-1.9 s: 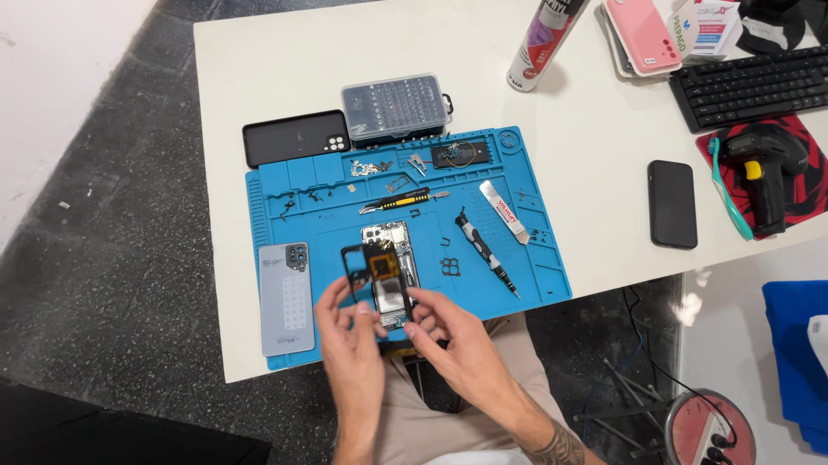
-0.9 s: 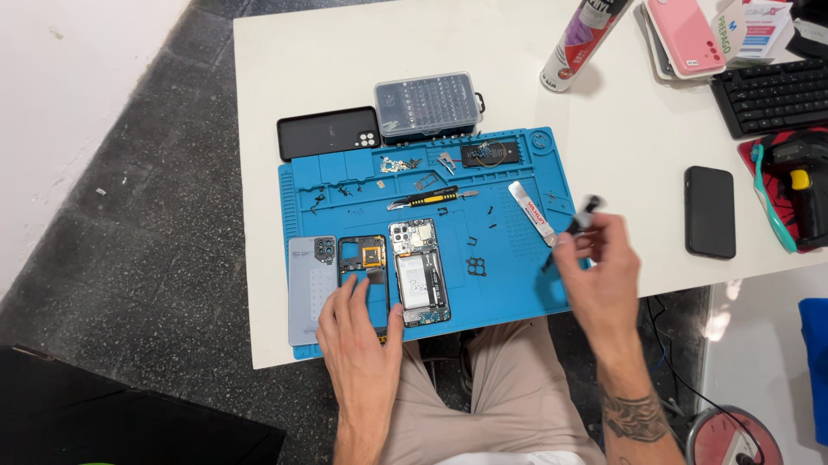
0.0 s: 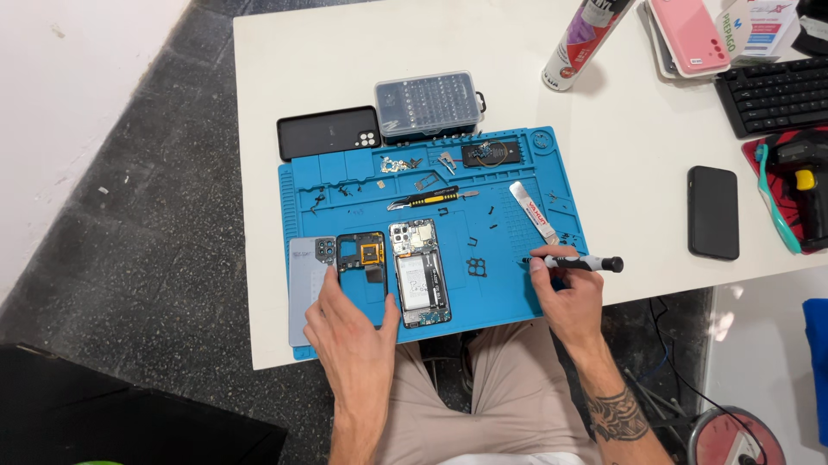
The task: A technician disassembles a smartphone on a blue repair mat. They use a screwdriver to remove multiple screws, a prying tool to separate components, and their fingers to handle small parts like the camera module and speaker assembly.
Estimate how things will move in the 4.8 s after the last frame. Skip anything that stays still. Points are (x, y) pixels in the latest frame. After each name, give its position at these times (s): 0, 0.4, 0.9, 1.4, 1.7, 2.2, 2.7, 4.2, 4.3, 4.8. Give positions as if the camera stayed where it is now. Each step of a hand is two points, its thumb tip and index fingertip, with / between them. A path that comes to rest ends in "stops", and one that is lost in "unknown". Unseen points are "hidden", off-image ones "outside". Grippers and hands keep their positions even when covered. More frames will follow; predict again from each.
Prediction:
black phone midframe: (362, 279) (419, 262) (421, 267) (416, 267) (420, 267) (420, 266) (405, 246) (425, 268) stops
opened smartphone: (419, 273) (420, 266) (422, 268) (417, 268) (420, 268) (422, 267) (406, 249) (424, 269) stops
black and silver precision screwdriver: (576, 262) (572, 265) (556, 240) (529, 233) stops
left hand: (391, 298)/(331, 271) (450, 277)/(393, 248) (471, 295)/(391, 260) (448, 297)/(384, 265) (450, 301)/(395, 266) (464, 302)/(404, 255) (448, 304)/(411, 262) (457, 339)/(426, 292) (459, 350)/(422, 298) (456, 347)/(422, 297)
right hand: (536, 260)/(533, 259) (536, 262)/(532, 260) (526, 261)/(551, 287) (495, 254)/(495, 258) (443, 272)/(450, 270) (473, 261)/(444, 216) (410, 264)/(398, 220) (465, 333)/(447, 285) (471, 343)/(446, 301) (475, 350)/(451, 308)

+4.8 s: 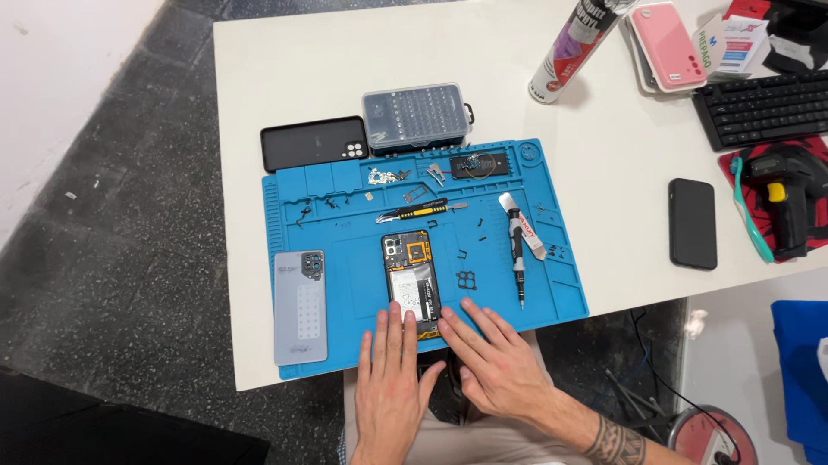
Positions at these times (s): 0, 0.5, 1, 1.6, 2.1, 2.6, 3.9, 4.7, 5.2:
opened smartphone: (411, 284) (411, 284) (411, 284) (411, 284) (411, 284) (411, 284) (411, 284) (412, 279) (379, 288)
black and silver precision screwdriver: (517, 254) (517, 254) (525, 251) (591, 256) (622, 271) (633, 270) (595, 266) (526, 282) (500, 277)
flat metal prying tool: (524, 226) (524, 226) (524, 226) (524, 226) (524, 226) (524, 226) (524, 226) (524, 226) (513, 210)
left hand: (445, 362)/(410, 313) (458, 367)/(439, 316) (480, 307)/(426, 247) (477, 301)/(426, 249) (530, 348)/(521, 339) (500, 354)/(510, 351) (475, 384)/(473, 361) (457, 287)/(388, 249) (378, 290)/(377, 258)
right hand: (464, 366)/(440, 324) (505, 288)/(502, 275) (518, 253)/(519, 267) (563, 258)/(563, 260) (587, 258)/(588, 261) (587, 258)/(579, 259) (523, 260)/(523, 252) (509, 301)/(535, 313) (521, 220)/(525, 223)

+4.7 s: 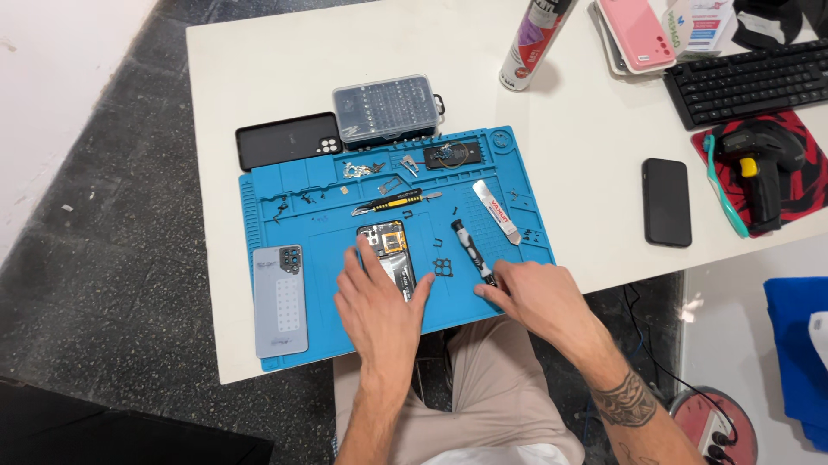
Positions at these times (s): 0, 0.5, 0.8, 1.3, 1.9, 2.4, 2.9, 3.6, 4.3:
opened smartphone: (389, 269) (357, 279) (348, 280) (360, 276) (365, 288) (386, 281) (393, 284) stops
black and silver precision screwdriver: (475, 257) (448, 253) stops
flat metal prying tool: (497, 212) (485, 196) (464, 226) (418, 290) hidden hidden hidden hidden hidden
left hand: (431, 274)/(361, 239) (351, 279)/(353, 249) (340, 259)/(337, 239) (359, 249)/(347, 245) (362, 256)/(370, 261) (357, 305)/(377, 276) (378, 311)/(383, 288) (362, 313)/(375, 286) (358, 316)/(368, 292)
right hand: (482, 285)/(509, 296) (493, 206)/(499, 208) (437, 244)/(429, 245) (394, 295)/(393, 283) (379, 297)/(384, 247) (414, 278)/(410, 267) (406, 297)/(415, 281) (421, 287)/(409, 271) (389, 304)/(379, 287)

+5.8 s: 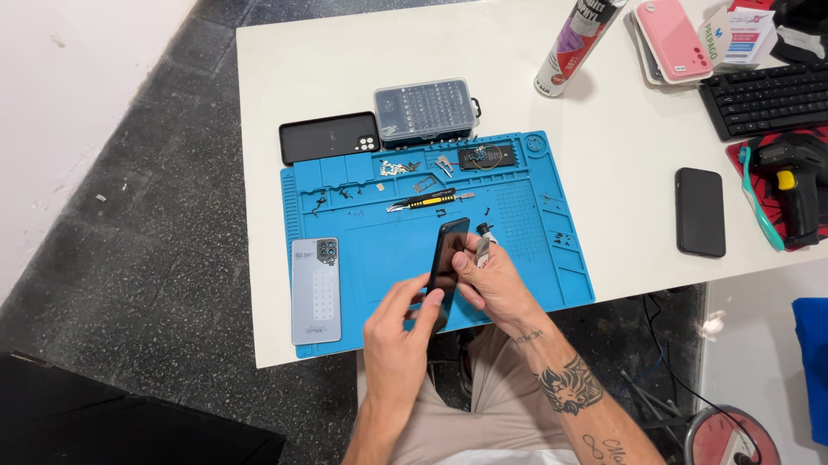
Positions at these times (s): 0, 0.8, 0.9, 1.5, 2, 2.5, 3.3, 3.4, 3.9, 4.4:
opened smartphone: (446, 271) (411, 267) (404, 272) (422, 291) (416, 295) (415, 290) (408, 278) (415, 273) stops
black and silver precision screwdriver: (486, 238) (486, 238) (486, 238) (486, 238) (486, 238) (486, 238) (486, 238) (486, 238) (486, 238) (498, 252)
flat metal prying tool: (483, 254) hidden hidden hidden hidden hidden (472, 301) (469, 297) hidden hidden
left hand: (436, 295)/(432, 279) (447, 323)/(415, 274) (417, 320)/(391, 273) (395, 304)/(407, 294) (405, 311)/(409, 298) (379, 302)/(395, 288) (395, 266)/(394, 260) (404, 257)/(394, 265) (405, 259)/(390, 279) (453, 311)/(401, 268)
right hand: (455, 256)/(442, 253) (431, 297)/(433, 277) (412, 330)/(406, 294) (454, 290)/(434, 275) (433, 298)/(427, 290) (444, 286)/(433, 285) (447, 301)/(441, 299) (448, 296)/(442, 301) (440, 292)/(447, 278) (489, 253)/(521, 255)

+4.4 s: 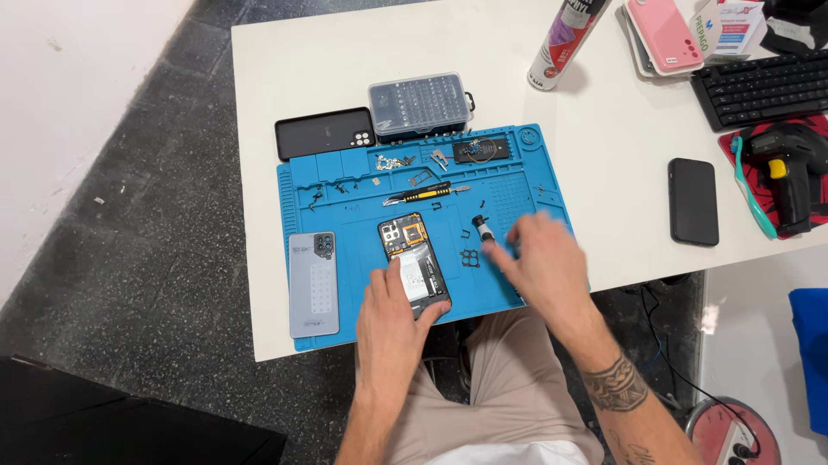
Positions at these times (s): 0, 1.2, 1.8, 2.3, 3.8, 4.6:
opened smartphone: (414, 265) (414, 263) (387, 268) (394, 271) (376, 252) (379, 251)
black and silver precision screwdriver: (488, 238) (531, 225) stops
flat metal prying tool: hidden (517, 248) (475, 256) (453, 279) (446, 308) (449, 306)
left hand: (448, 303)/(396, 262) (441, 259)/(385, 230) (361, 261)/(373, 252) (405, 258)/(390, 250) (388, 242)/(369, 224) (395, 240)/(375, 230)
right hand: (483, 245)/(515, 247) (512, 258)/(531, 254) (479, 258)/(480, 286) (418, 280)/(430, 255) (431, 295)/(428, 302) (433, 292)/(430, 302)

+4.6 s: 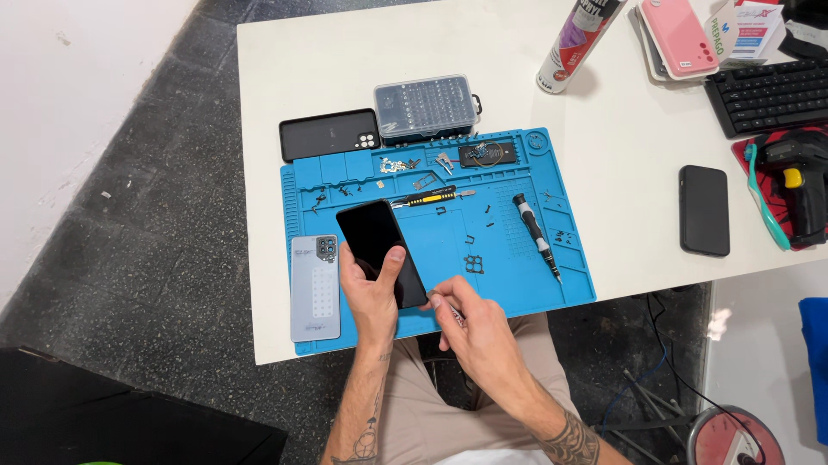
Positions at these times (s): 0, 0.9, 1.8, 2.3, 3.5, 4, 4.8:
opened smartphone: (382, 256) (382, 253) (408, 258) (416, 266) (450, 278) (463, 283) (445, 270)
flat metal prying tool: (452, 313) hidden hidden (461, 235) hidden hidden hidden
left hand: (398, 245)/(377, 234) (402, 239)/(380, 236) (433, 260)/(407, 255) (433, 254)/(421, 245) (473, 293)/(426, 287) (487, 297)/(444, 287) (344, 279)/(331, 266)
right hand: (435, 299)/(433, 309) (433, 283)/(429, 291) (445, 224)/(439, 235) (453, 230)/(445, 239) (496, 269)/(505, 277) (501, 280)/(504, 289) (502, 275)/(495, 268)

